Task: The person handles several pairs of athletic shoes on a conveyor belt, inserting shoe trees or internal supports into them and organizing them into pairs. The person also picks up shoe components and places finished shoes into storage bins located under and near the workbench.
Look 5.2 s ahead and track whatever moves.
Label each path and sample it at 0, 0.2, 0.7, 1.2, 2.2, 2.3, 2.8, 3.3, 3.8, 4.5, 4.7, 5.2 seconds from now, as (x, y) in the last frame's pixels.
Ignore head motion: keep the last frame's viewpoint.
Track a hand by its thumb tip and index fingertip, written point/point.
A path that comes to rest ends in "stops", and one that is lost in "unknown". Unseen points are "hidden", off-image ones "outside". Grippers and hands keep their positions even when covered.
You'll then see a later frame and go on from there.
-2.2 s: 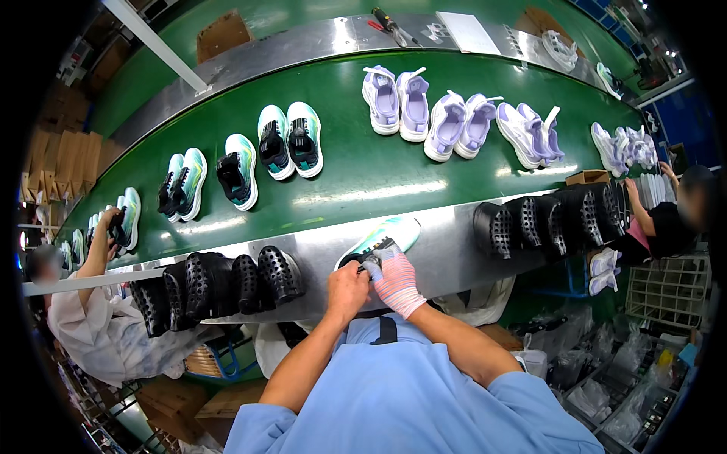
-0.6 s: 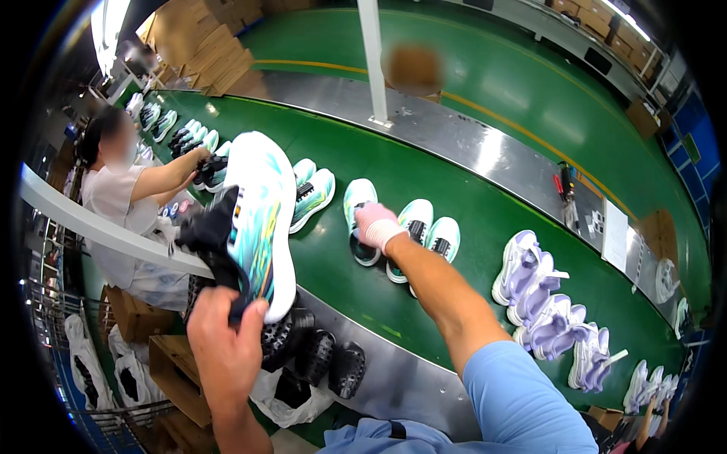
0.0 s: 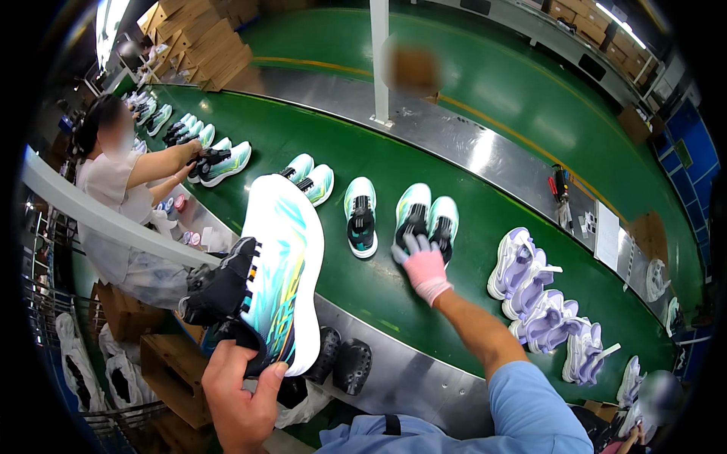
green and white sneaker with black tongue: (361, 217) (361, 217) (455, 339) (464, 321) stops
green and white sneaker with black tongue: (270, 278) (245, 299) (413, 376) (419, 393) (435, 398) (433, 398) (437, 394) (438, 395) (446, 398) stops
left hand: (280, 369)/(254, 365) (262, 387)/(243, 378) (388, 437)/(373, 429) (387, 418)/(386, 410) (408, 403)/(403, 411) (408, 403)/(404, 411) (408, 404)/(406, 412) (410, 404)/(409, 412) (413, 407)/(411, 414) (416, 409)/(413, 418) stops
right hand: (409, 262)/(397, 250) (367, 260)/(371, 234) (444, 382)/(458, 371) (456, 365)/(470, 348) (426, 413)/(418, 396) (425, 415)/(419, 396) (417, 410)/(419, 398) (419, 406)/(428, 403) (420, 409)/(431, 402) (428, 413)/(437, 404) (424, 408)/(433, 403) (424, 407)/(435, 400)

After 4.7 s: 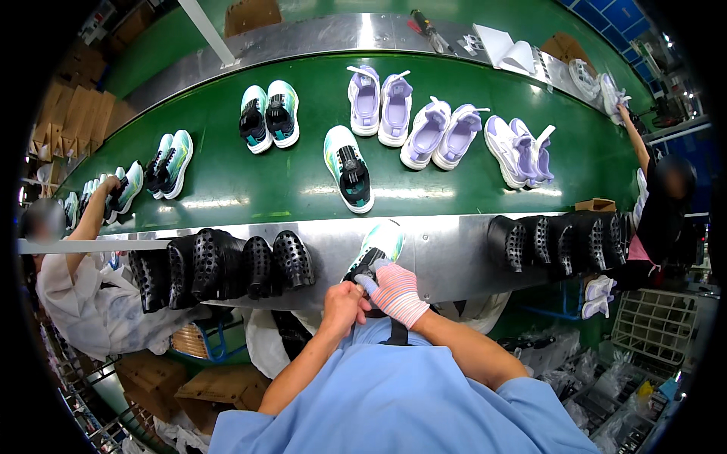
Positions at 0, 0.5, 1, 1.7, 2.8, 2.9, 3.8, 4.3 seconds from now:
green and white sneaker with black tongue: (349, 169) (349, 169) (349, 169) (358, 157) (412, 236) (409, 236) (335, 175) (332, 175)
green and white sneaker with black tongue: (374, 254) (378, 252) (380, 253) (379, 252) (370, 246) (368, 247) (297, 170) (296, 178)
white and lavender sneaker: (425, 135) (425, 135) (425, 135) (425, 135) (425, 135) (425, 135) (464, 131) (476, 121)
white and lavender sneaker: (457, 136) (457, 136) (457, 136) (457, 136) (457, 136) (457, 136) (492, 125) (501, 130)
white and lavender sneaker: (504, 152) (504, 152) (504, 152) (504, 152) (501, 152) (499, 151) (527, 134) (527, 134)
white and lavender sneaker: (532, 153) (532, 153) (532, 153) (532, 153) (527, 146) (525, 145) (554, 154) (554, 154)
left hand: (360, 287)/(364, 296) (364, 285)/(368, 295) (370, 288)/(374, 296) (394, 306)/(390, 299) (415, 305)/(418, 273) (419, 300)/(412, 272) (330, 204)/(320, 197) (336, 212)/(326, 203)
right hand: (365, 280)/(375, 271) (365, 279)/(375, 268) (372, 284)/(374, 268) (369, 186)/(374, 173) (521, 164)/(528, 168) (519, 165)/(522, 167) (479, 157)/(480, 157) (373, 127)/(372, 126)

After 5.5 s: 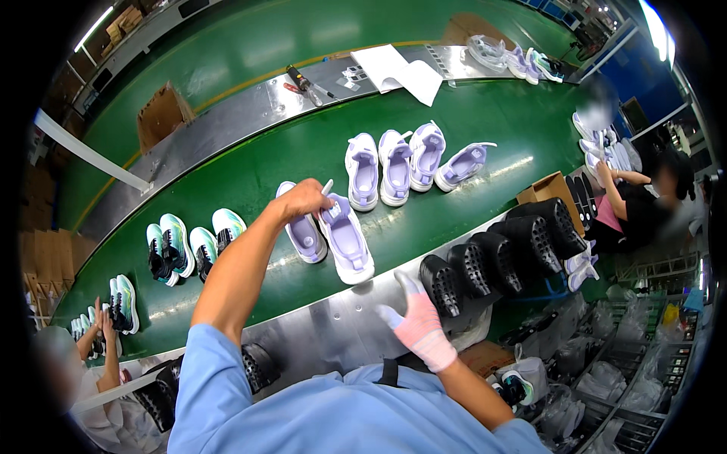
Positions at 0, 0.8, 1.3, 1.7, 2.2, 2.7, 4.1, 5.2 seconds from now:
white and lavender sneaker: (302, 227) (302, 227) (302, 227) (302, 227) (302, 227) (302, 227) (302, 227) (328, 302)
white and lavender sneaker: (346, 238) (376, 318) (376, 318) (361, 308) (362, 297) (366, 288) (351, 311) (351, 311)
black perforated shoe tree: (441, 285) (443, 285) (459, 308) (392, 346) (377, 304) hidden hidden hidden
black perforated shoe tree: (259, 368) (259, 368) (259, 368) (259, 368) (259, 368) (259, 368) (329, 316) (357, 336)
left hand: (334, 206)/(321, 211) (448, 262)/(447, 247) (464, 322)/(464, 276) (352, 312)/(333, 290) (368, 303)/(365, 290) (369, 314)/(345, 288) (319, 304)/(305, 287) (320, 323)/(303, 307)
right hand: (377, 308)/(398, 276) (501, 288)/(522, 276) (474, 344)/(489, 321) (403, 348)/(413, 349) (382, 322)/(386, 311) (382, 309)/(386, 305) (328, 355)/(342, 315) (361, 345)/(377, 335)

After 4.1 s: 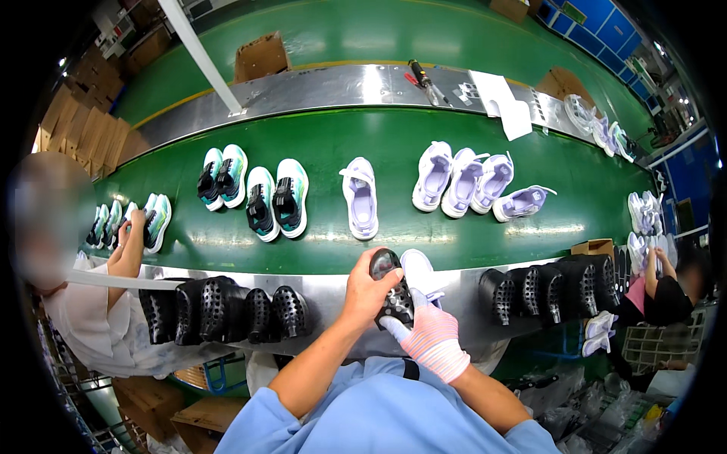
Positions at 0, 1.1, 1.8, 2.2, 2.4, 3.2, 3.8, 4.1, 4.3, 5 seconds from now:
white and lavender sneaker: (360, 197) (382, 281) (384, 267) (384, 283) (383, 281) (383, 287) (370, 290) (383, 303) (390, 309) (361, 344)
black perforated shoe tree: (392, 289) (401, 321) (391, 305) (386, 298) (385, 297) hidden hidden hidden hidden hidden
left hand: (399, 271)/(387, 252) (377, 295)/(365, 274) (387, 286)/(390, 268) (378, 306)/(367, 277) (373, 303)/(366, 277) (378, 307)/(379, 288) (385, 338)/(388, 326) (377, 338)/(357, 330) (386, 336)/(372, 326) (337, 357)/(339, 330)
right hand: (388, 322)/(413, 290) (411, 327)/(426, 324) (387, 306)/(396, 301) (391, 310)/(402, 308) (388, 306)/(399, 303) (394, 268)/(380, 270) (374, 283)/(373, 287) (382, 311)/(380, 301) (382, 315)/(382, 311) (367, 353)/(366, 349)

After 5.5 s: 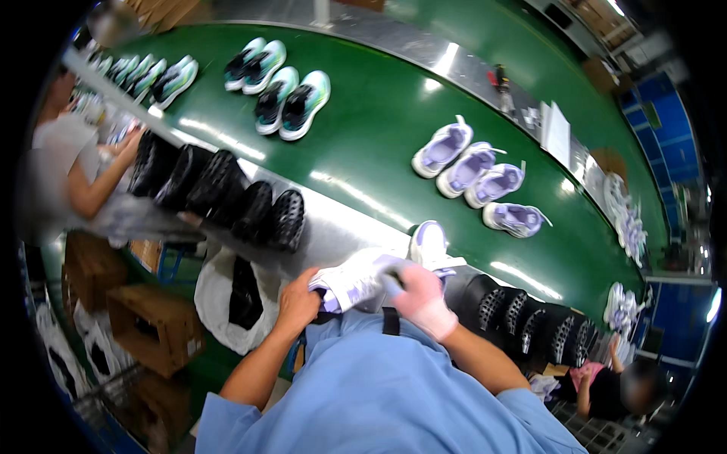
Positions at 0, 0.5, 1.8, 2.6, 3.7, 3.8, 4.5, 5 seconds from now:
white and lavender sneaker: (357, 280) (355, 249) (355, 249) (355, 249) (355, 249) (355, 249) (367, 252) (370, 235)
white and lavender sneaker: (431, 250) (432, 269) (420, 259) (428, 266) (432, 271) (430, 270) (411, 271) (415, 253)
left hand: (314, 292)/(317, 269) (392, 290)/(392, 280) (389, 272)/(376, 276) (388, 274)/(380, 275) (401, 290)/(406, 280) (401, 289)/(406, 281) (365, 303)/(373, 294) (385, 295)/(386, 279)
right hand: (386, 284)/(391, 276) (413, 289)/(428, 277) (381, 285)/(383, 291) (412, 258)/(406, 264) (403, 297)/(414, 294) (401, 296)/(413, 292) (403, 299)/(410, 294) (430, 252)/(444, 244)

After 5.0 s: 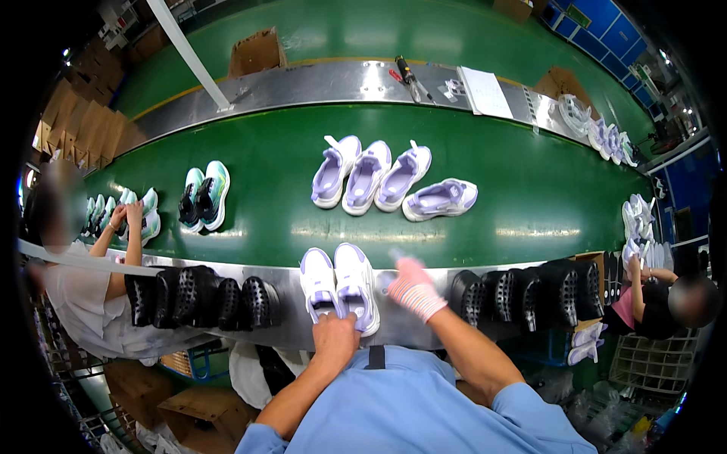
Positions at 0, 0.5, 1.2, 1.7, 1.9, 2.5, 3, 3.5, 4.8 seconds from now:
white and lavender sneaker: (319, 284) (247, 181) (234, 188) stops
white and lavender sneaker: (356, 287) (274, 190) (261, 186) stops
white and lavender sneaker: (335, 171) (335, 171) (323, 217) (325, 301) stops
white and lavender sneaker: (366, 177) (366, 177) (360, 210) (382, 292) (382, 292) (382, 292) (364, 289) (390, 282) (349, 303)
white and lavender sneaker: (403, 177) (411, 187) (429, 189) stops
white and lavender sneaker: (440, 200) (452, 190) (461, 182) stops
black perforated shoe tree: (468, 297) (468, 297) (468, 297) (468, 297) (468, 297) (442, 341) (384, 305) (394, 297) hidden
left hand: (355, 333)/(350, 318) (261, 224)/(260, 212) (341, 258)/(348, 243) (361, 293)/(358, 273) (434, 313)/(436, 300) (446, 345)/(452, 303) (373, 290)/(373, 286) (386, 309)/(373, 265) (189, 331)/(171, 326)
right hand: (383, 275)/(398, 261) (417, 216)/(421, 212) (370, 261)/(372, 257) (457, 342)/(478, 324) (514, 332)/(536, 326) (451, 369)/(465, 357) (387, 323)/(399, 325) (392, 306)/(408, 305) (371, 329)/(374, 317)

